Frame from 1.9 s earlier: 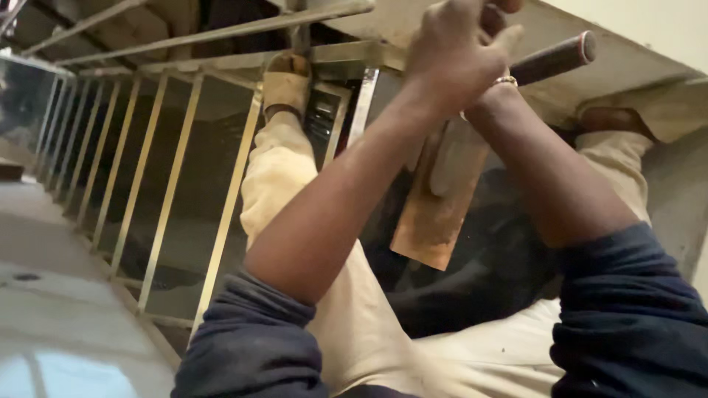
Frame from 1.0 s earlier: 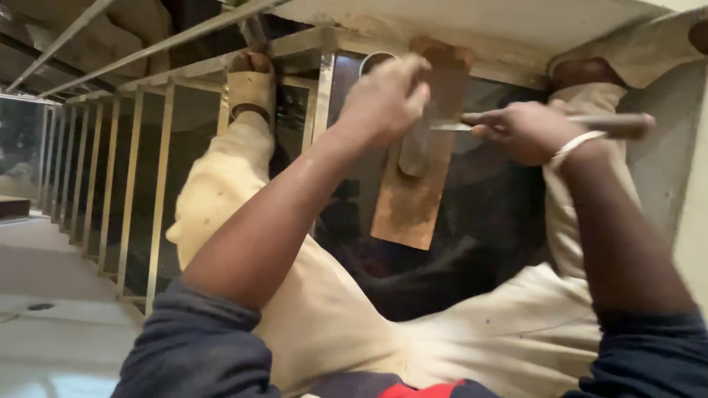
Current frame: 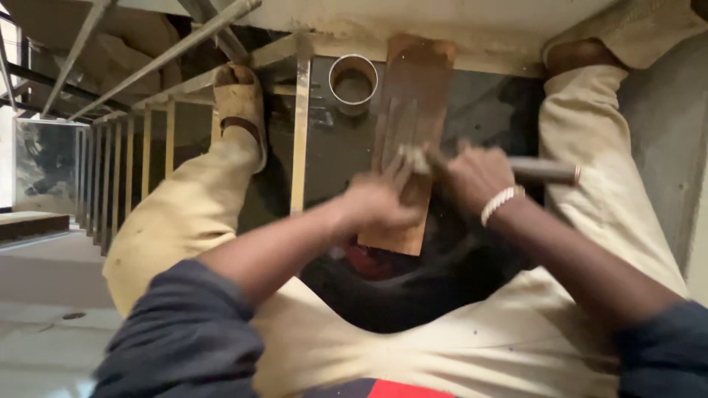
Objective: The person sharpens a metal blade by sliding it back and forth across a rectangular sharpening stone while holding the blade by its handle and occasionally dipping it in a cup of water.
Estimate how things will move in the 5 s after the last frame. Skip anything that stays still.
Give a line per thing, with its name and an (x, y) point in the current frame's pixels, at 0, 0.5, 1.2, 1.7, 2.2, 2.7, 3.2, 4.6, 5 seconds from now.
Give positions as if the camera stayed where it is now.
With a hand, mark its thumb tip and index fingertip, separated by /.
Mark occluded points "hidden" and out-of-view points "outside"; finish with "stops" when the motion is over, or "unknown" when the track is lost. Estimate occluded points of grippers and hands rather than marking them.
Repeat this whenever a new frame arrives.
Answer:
wooden-handled metal chisel: (492, 167) (498, 147) (449, 186) (456, 110) (421, 97) (417, 99) (413, 96) (423, 105) (419, 108)
left hand: (419, 214)/(408, 155) (424, 187)/(415, 134) (405, 178)/(394, 129) (427, 23)/(444, 25) outside (409, 5)/(414, 3) (398, 35)/(406, 9) (383, 41)/(382, 10) (396, 54)/(395, 18)
right hand: (451, 172)/(425, 145) (455, 164)/(440, 129) (450, 185)/(434, 175) (454, 79)/(447, 89) (415, 74)/(406, 81) (407, 72)/(399, 77) (402, 72)/(396, 78) (414, 79)/(408, 87) (408, 79)/(401, 86)

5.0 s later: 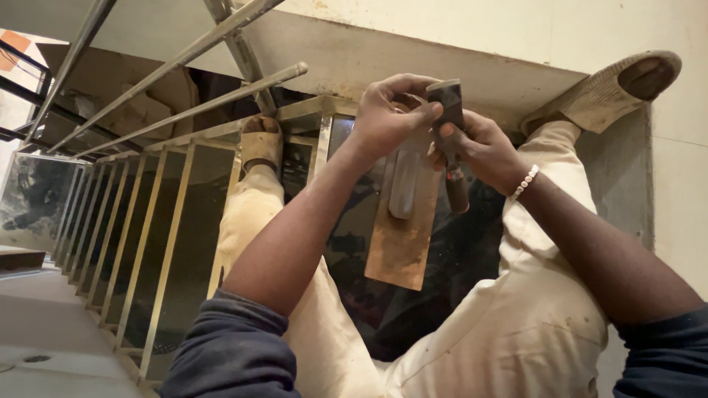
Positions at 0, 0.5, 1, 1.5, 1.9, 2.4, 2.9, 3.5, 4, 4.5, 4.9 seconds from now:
wooden-handled metal chisel: (451, 146) (449, 147) (451, 149) (454, 144) (453, 147) (432, 136) (406, 140) (403, 143) (409, 148) (412, 150) (404, 152)
left hand: (439, 108)/(439, 85) (435, 106)/(438, 81) (434, 92)/(432, 89) (425, 85)/(424, 86) (436, 104)/(435, 89) (419, 83)/(419, 75) (405, 79)/(405, 73) (406, 82)/(407, 78) (416, 82)/(411, 66) (427, 85)/(424, 70) (420, 86)/(415, 74)
right hand: (445, 125)/(435, 131) (442, 128)/(434, 136) (441, 133)/(432, 134) (447, 126)/(436, 126) (445, 128)/(436, 134) (455, 112)/(436, 117) (453, 141)/(468, 140) (478, 177)/(484, 172) (526, 240)/(552, 217) (506, 204)/(522, 157) (411, 202)/(440, 165)

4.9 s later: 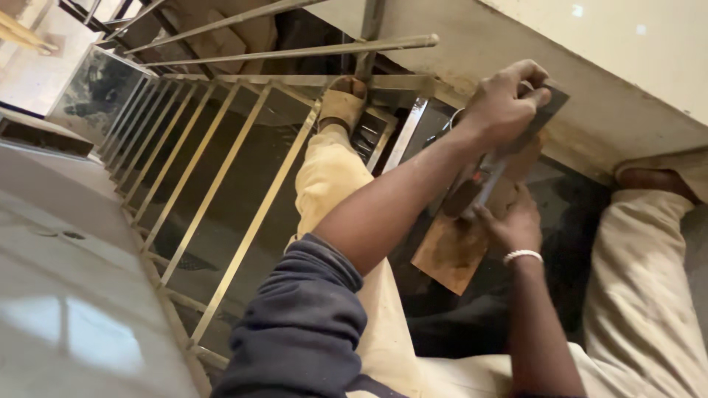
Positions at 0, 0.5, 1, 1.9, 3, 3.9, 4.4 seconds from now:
wooden-handled metal chisel: (500, 155) (501, 151) (500, 151) (504, 139) (503, 141) (504, 147) (513, 157)
rectangular sharpening stone: (488, 188) (483, 191) (489, 182) (513, 195) (490, 184) (483, 183) (483, 183)
left hand: (548, 90)/(545, 78) (553, 91)/(549, 74) (547, 93)/(546, 76) (549, 81)/(546, 70) (548, 85)/(545, 81) (548, 90)/(546, 79) (552, 103)/(555, 93)
right hand: (477, 209)/(520, 182) (456, 200)/(495, 181) (457, 195)/(513, 183) (484, 205)/(513, 203) (462, 195)/(497, 200) (504, 167)/(505, 142) (507, 169)/(508, 154)

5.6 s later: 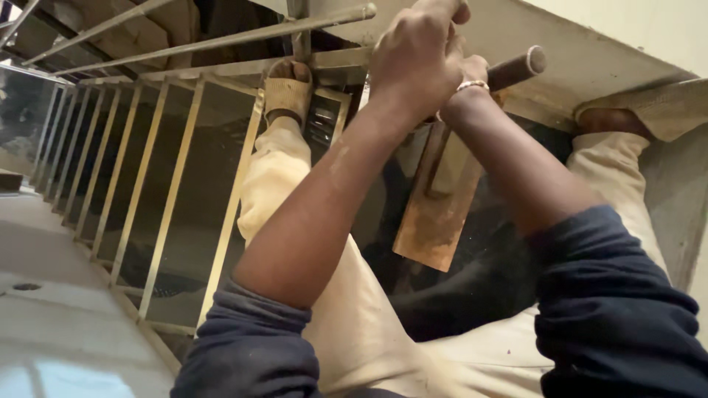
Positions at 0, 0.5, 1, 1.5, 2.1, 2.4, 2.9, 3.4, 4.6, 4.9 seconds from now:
wooden-handled metal chisel: (459, 86) (561, 116) (539, 185) (530, 188) (531, 172) (513, 212) (520, 205) (529, 207) (532, 183) (520, 208)
left hand: (456, 33)/(460, 14) (456, 61)/(460, 41) (462, 198)/(468, 159) (462, 216)/(461, 164) (481, 194)/(468, 139) (459, 238)/(444, 181) (462, 236)/(450, 180) (459, 236)/(453, 179) (486, 196)/(487, 137) (448, 232)/(450, 176)
right hand: (417, 74)/(421, 46) (511, 118)/(513, 108) (502, 188)/(495, 161) (496, 194)/(486, 161) (493, 170)/(483, 144) (479, 210)/(462, 183) (491, 205)/(472, 186) (485, 204)/(474, 181) (487, 172)/(483, 150) (481, 206)/(468, 180)

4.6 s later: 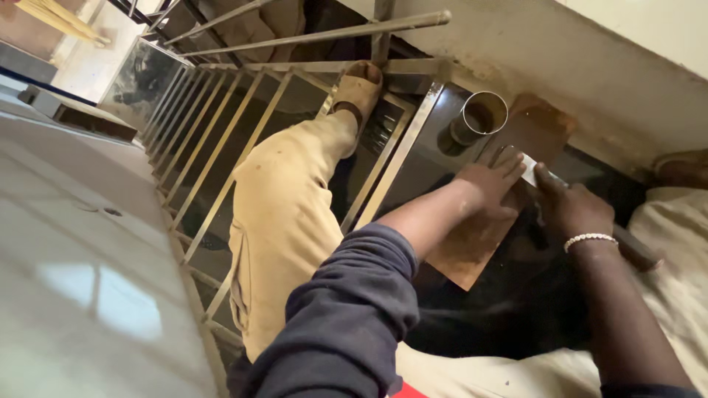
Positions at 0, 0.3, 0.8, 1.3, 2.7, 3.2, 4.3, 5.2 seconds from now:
wooden-handled metal chisel: (584, 212) (565, 238) (564, 237) (571, 232) (573, 244) (566, 240) (570, 229) (566, 243)
left hand: (528, 217)/(538, 150) (479, 247)/(494, 191) (476, 246)/(493, 194) (481, 242)/(500, 188) (475, 253)/(494, 201) (473, 245)/(493, 193) (495, 245)/(496, 189) (473, 269)/(493, 204)
right hand: (535, 194)/(536, 171) (521, 227)/(512, 197) (520, 229)/(513, 199) (523, 225)/(518, 197) (529, 232)/(515, 205) (530, 229)/(513, 199) (523, 221)/(515, 196) (518, 232)/(511, 208)

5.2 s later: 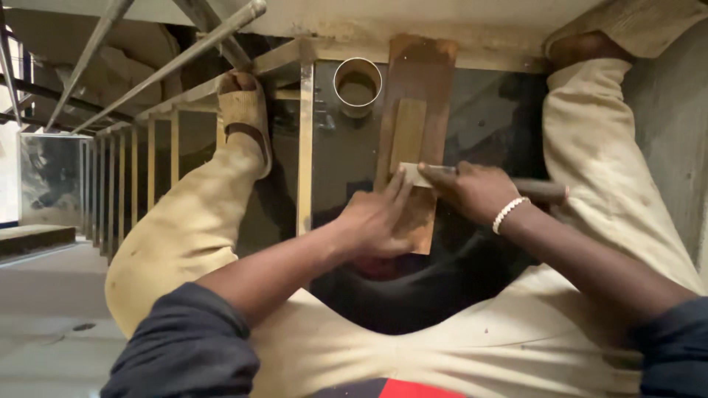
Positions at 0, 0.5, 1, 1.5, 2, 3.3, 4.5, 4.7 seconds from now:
wooden-handled metal chisel: (483, 184) (486, 191) (492, 183) (495, 169) (495, 166) (491, 183) (477, 222) (484, 181)
left hand: (410, 247)/(405, 174) (419, 237)/(414, 173) (419, 237)/(412, 176) (424, 212)/(420, 155) (424, 213)/(417, 153) (412, 229)/(406, 172) (387, 203)/(384, 194) (394, 115)/(402, 88)
right hand: (438, 191)/(423, 169) (440, 194)/(426, 172) (443, 192)/(427, 171) (445, 173)/(434, 153) (448, 170)/(430, 149) (455, 188)/(426, 167) (443, 224)/(424, 204) (467, 161)/(459, 172)

